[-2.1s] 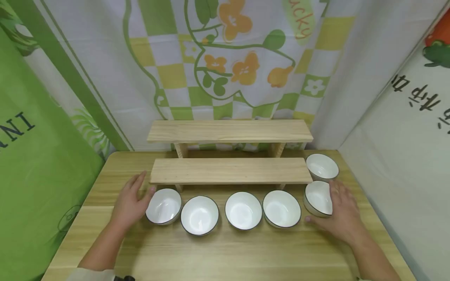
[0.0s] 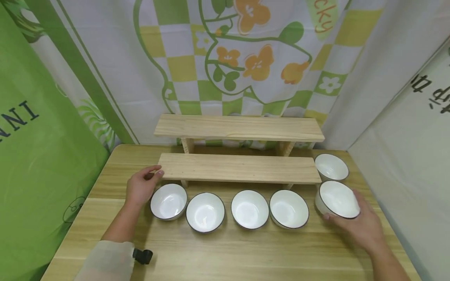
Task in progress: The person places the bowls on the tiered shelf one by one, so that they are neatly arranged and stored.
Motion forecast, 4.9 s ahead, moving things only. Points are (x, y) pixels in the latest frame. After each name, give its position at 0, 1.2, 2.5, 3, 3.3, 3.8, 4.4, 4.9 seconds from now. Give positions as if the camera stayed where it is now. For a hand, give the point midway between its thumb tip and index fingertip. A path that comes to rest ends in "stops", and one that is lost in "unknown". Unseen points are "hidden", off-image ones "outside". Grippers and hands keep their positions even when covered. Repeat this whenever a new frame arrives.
white bowl with dark rim: (337, 201) (319, 178) (287, 159) (272, 152) (264, 148) (251, 139) (233, 133) (220, 127)
right hand: (342, 200) (324, 177) (290, 158) (278, 151) (269, 146) (257, 139) (240, 132) (226, 127)

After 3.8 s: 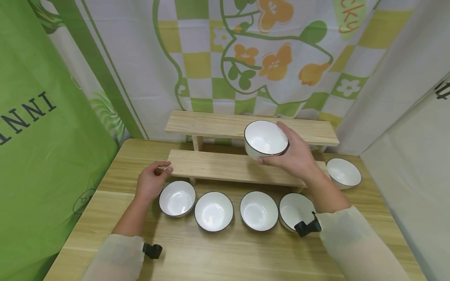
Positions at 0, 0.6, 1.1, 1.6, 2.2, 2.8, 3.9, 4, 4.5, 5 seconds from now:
white bowl with dark rim: (266, 140) (247, 133) (234, 127) (223, 124) (213, 119) (207, 118) stops
right hand: (271, 140) (254, 132) (239, 127) (228, 123) (220, 120) (214, 118) (233, 120) (236, 121) (261, 134) (297, 152)

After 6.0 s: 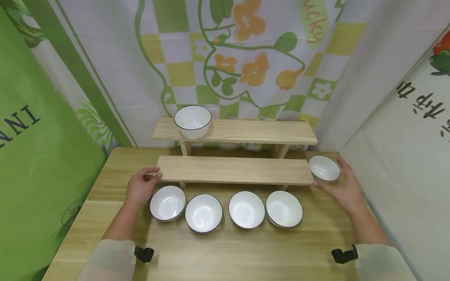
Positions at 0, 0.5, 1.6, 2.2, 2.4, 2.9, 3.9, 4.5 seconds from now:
white bowl with dark rim: (324, 169) (324, 169) (322, 169) (328, 169) (332, 168) (336, 165) (331, 154) (317, 149)
right hand: (327, 168) (332, 169) (328, 168) (332, 168) (337, 167) (341, 164) (337, 153) (322, 147)

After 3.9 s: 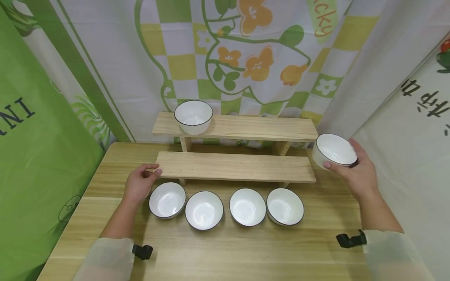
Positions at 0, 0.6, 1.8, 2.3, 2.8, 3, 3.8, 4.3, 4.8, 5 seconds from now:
white bowl with dark rim: (335, 152) (320, 147) (277, 134) (264, 130) (251, 127) (248, 126) (238, 118) stops
right hand: (340, 151) (325, 145) (282, 133) (269, 130) (258, 125) (254, 123) (245, 116) (252, 118) (262, 121) (265, 122)

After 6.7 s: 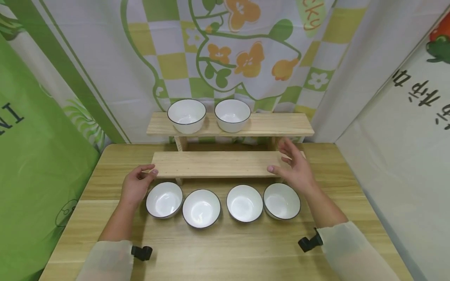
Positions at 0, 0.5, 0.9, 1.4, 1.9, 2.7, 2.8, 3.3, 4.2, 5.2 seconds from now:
white bowl with dark rim: (281, 201) (281, 201) (281, 201) (281, 201) (281, 201) (283, 202) (283, 202) (284, 203) (288, 196) (290, 173)
right hand: (279, 152) (284, 166) (287, 178) (288, 188) (286, 197) (287, 201) (287, 202) (288, 202) (293, 195) (294, 172)

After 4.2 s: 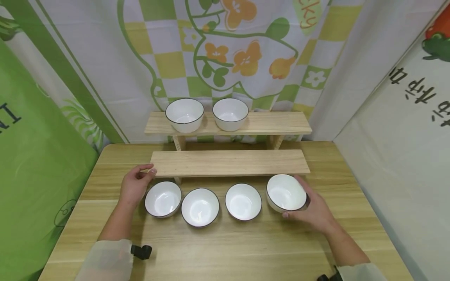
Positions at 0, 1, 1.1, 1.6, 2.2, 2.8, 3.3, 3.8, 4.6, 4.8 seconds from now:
white bowl with dark rim: (286, 194) (287, 171) (288, 169) (286, 151) (285, 131) (279, 122) (276, 117) stops
right hand: (292, 193) (292, 170) (293, 168) (293, 151) (291, 130) (285, 121) (278, 114) (277, 112) (283, 116) (286, 120)

